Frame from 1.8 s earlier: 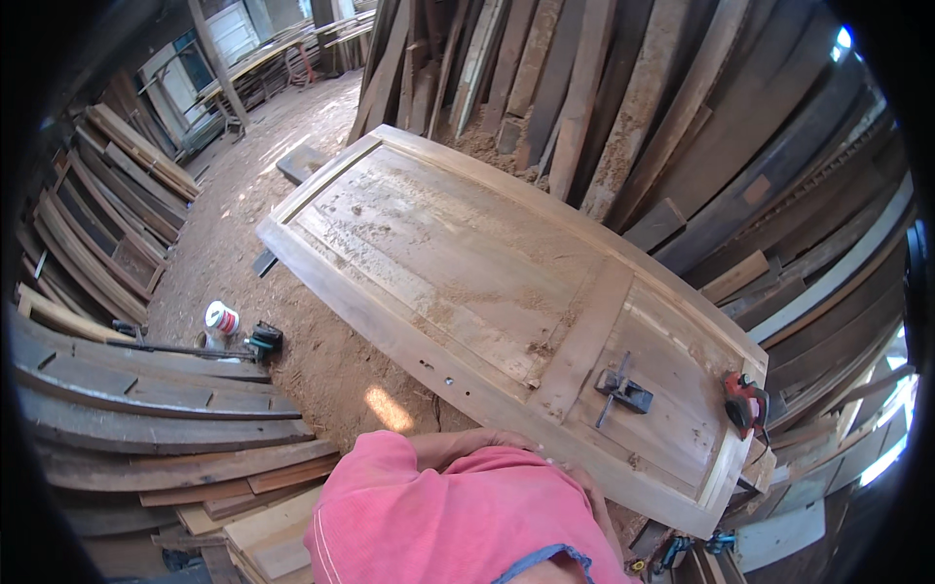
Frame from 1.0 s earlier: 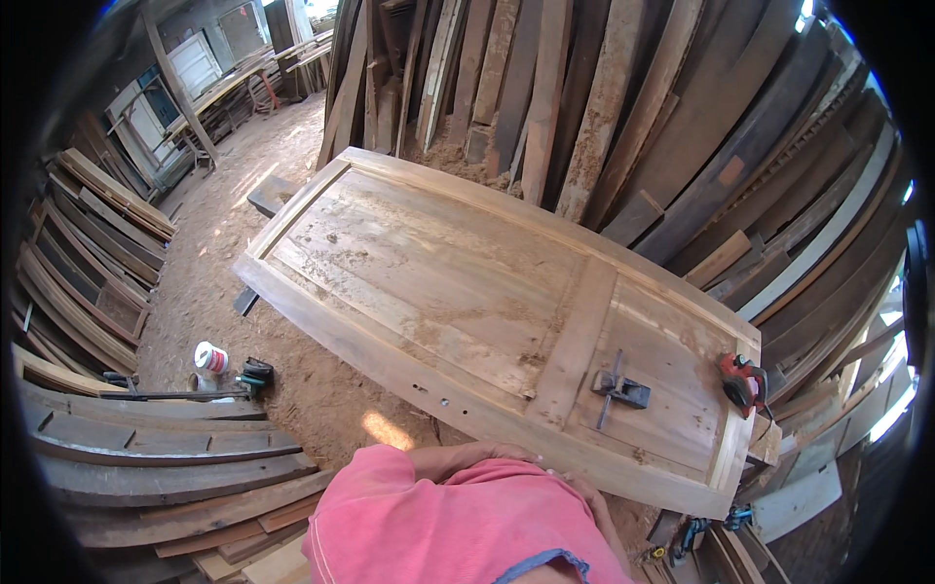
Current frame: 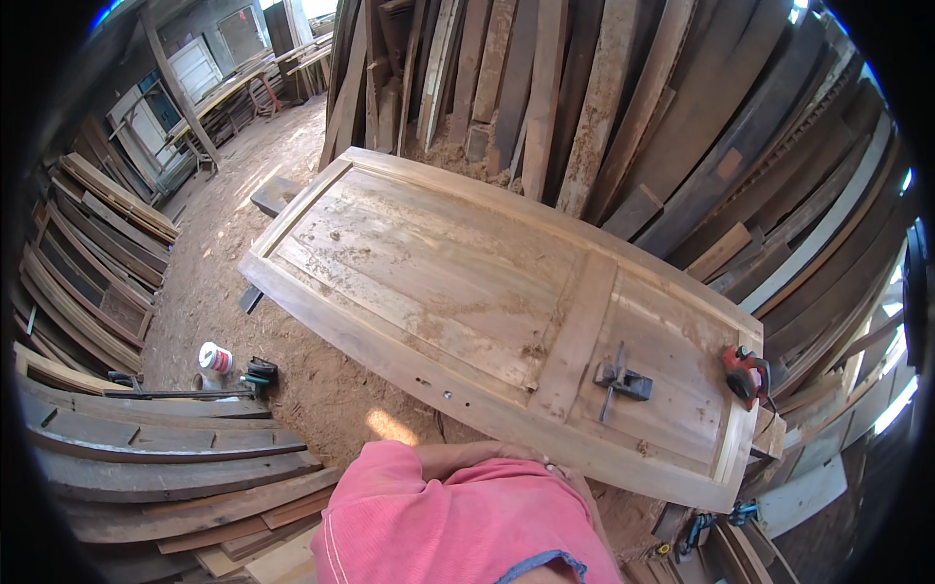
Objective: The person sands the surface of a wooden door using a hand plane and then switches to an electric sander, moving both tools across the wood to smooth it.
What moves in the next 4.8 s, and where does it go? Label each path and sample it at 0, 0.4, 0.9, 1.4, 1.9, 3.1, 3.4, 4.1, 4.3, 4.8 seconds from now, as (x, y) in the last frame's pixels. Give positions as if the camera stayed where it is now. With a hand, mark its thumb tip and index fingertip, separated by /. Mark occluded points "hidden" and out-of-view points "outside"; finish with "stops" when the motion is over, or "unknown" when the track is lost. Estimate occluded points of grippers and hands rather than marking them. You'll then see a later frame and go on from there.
left hand: (546, 458)/(543, 470) (565, 465)/(561, 462) (581, 472)/(585, 442) (587, 458)/(574, 432) (621, 466)/(611, 441) (707, 507)/(698, 485) (717, 507)/(699, 497) (730, 483)/(708, 495) (741, 481)/(727, 483) (702, 492)/(696, 478)
right hand: (553, 464)/(550, 477) (582, 479)/(578, 490) (608, 565)/(608, 572) (624, 560)/(612, 567) outside (720, 562)/(717, 567) (735, 530)/(731, 535) (769, 460)/(767, 465) (774, 421)/(773, 424) (762, 376)/(761, 375)

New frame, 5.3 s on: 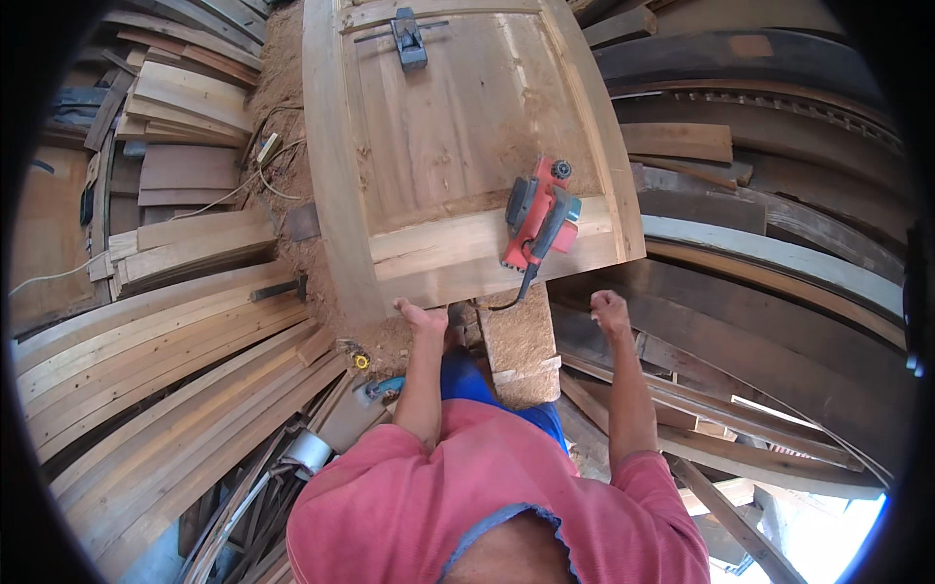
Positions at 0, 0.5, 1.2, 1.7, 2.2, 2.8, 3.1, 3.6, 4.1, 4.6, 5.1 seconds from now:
red electric planer: (541, 216) (541, 216) (541, 216) (541, 216) (500, 224) (596, 270) (628, 291) (617, 272) (605, 223) (601, 162) (614, 281)
wooden panel door: (453, 95) (452, 123) (467, 134) (446, 120) (474, 137) stops
left hand: (387, 301)/(404, 283) (357, 311)/(377, 298) (369, 314)/(382, 300) (397, 305)/(414, 289) (456, 329)/(462, 325) (476, 368)/(477, 350) (491, 336)/(490, 315) (508, 238)/(478, 226) unknown
right hand: (588, 297)/(586, 299) (607, 278)/(624, 273) (603, 233)/(605, 246) (603, 235)/(608, 244) (485, 251)/(500, 236) (592, 282)/(587, 269) (630, 301)/(619, 292) (619, 295)/(608, 295) (605, 231)/(598, 237) (603, 150)/(596, 168) (614, 306)/(606, 305)

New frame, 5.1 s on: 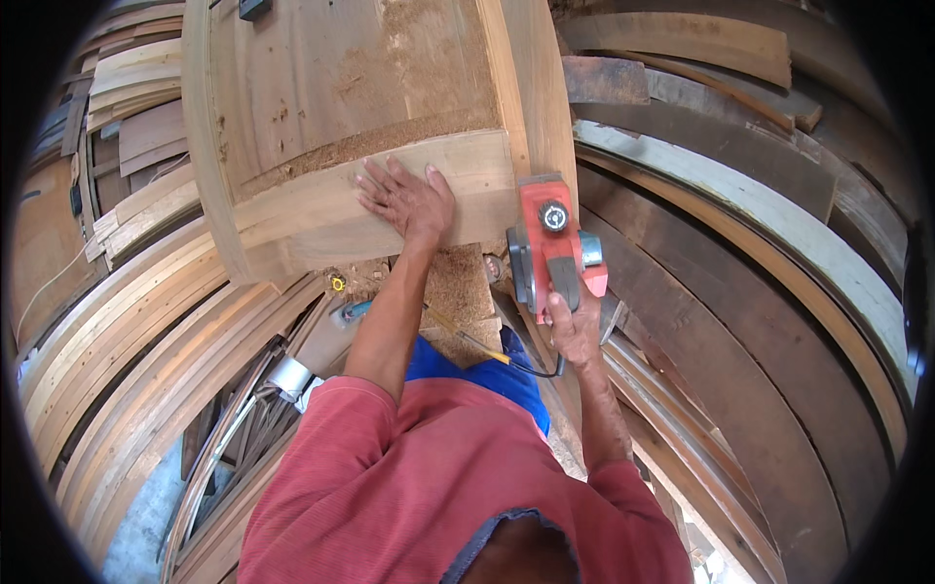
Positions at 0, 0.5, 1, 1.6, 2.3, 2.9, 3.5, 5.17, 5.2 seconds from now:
red electric planer: (555, 251) (553, 219) (545, 167) (524, 94) (550, 74) (574, 255) (567, 150) (541, 135) (538, 125)
right hand: (552, 289)/(551, 279) (549, 252)/(550, 241) (542, 182)/(542, 190) (517, 73)/(524, 104) (560, 46)/(550, 72) (574, 297)/(574, 283) (570, 154)/(569, 156) (539, 132)/(540, 140) (536, 115)/(537, 127)

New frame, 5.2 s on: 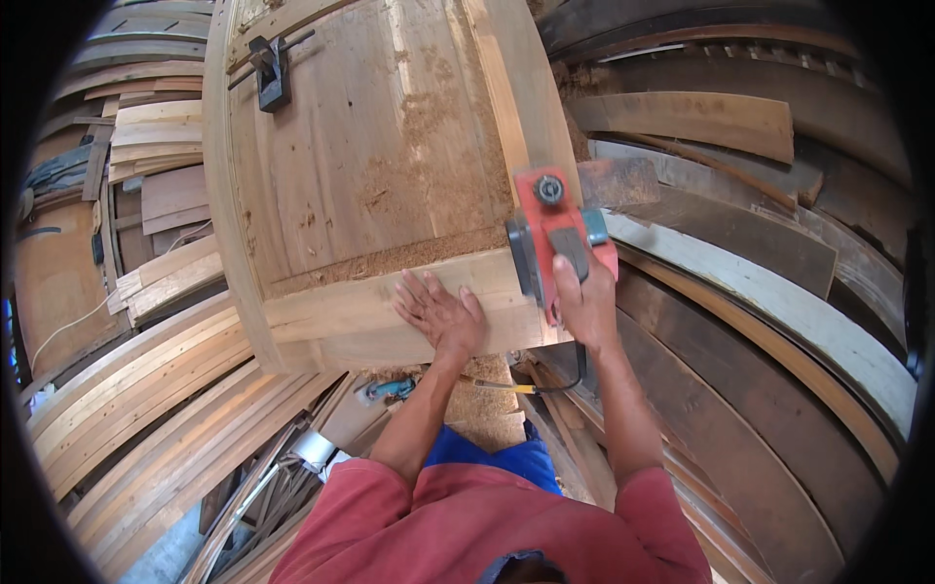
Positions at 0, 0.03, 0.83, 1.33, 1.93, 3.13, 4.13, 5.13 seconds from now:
red electric planer: (560, 242) (557, 233) (493, 43) (528, 83) (587, 224) (617, 358) (578, 383) (558, 302)
left hand: (466, 293)/(424, 270) (466, 294)/(424, 271) (438, 175)/(399, 154) (440, 171)/(400, 150) (436, 172)/(396, 149) (458, 164)/(399, 135) (445, 266)/(411, 234) (449, 270)/(417, 239)
right hand: (560, 254)/(561, 256) (557, 238)/(557, 243) outside/(507, 18) (542, 53)/(537, 84) (592, 246)/(586, 252) (654, 372)/(634, 356) (578, 417)/(573, 406) (561, 323)/(559, 324)

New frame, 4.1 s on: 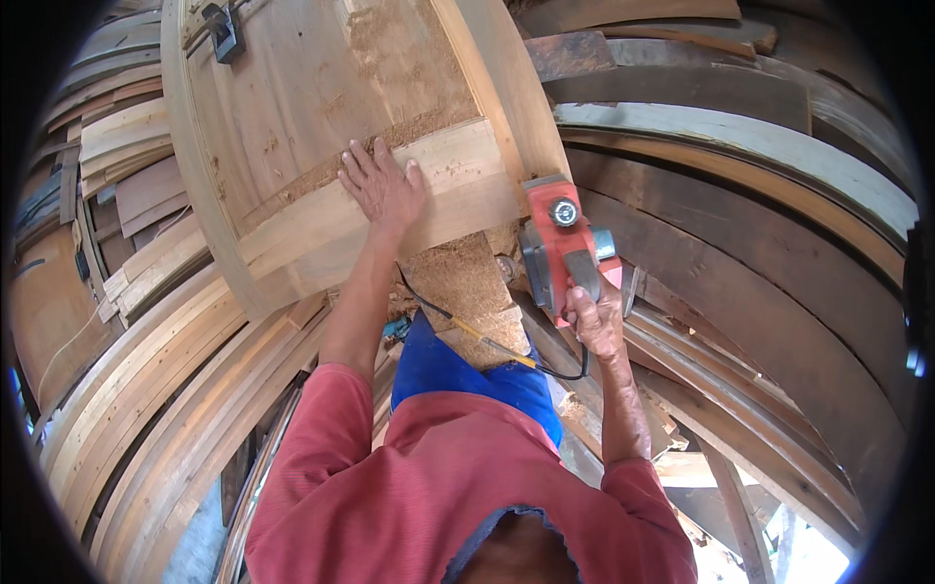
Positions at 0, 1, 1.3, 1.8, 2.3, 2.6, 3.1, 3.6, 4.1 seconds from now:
red electric planer: (567, 251) (526, 162) (505, 122) (461, 39) outside outside outside outside outside
left hand: (410, 164)/(373, 140) (415, 167)/(378, 143) (416, 168)/(378, 144) (420, 173)/(383, 148) (418, 166)/(383, 143) (389, 66)/(347, 51) (397, 52)/(355, 37) (400, 53)/(357, 41) (404, 57)/(361, 46)
right hand: (575, 286)/(568, 280) (532, 177)/(533, 188) (512, 123)/(519, 154) (462, 11)/(472, 38) outside outside outside outside outside

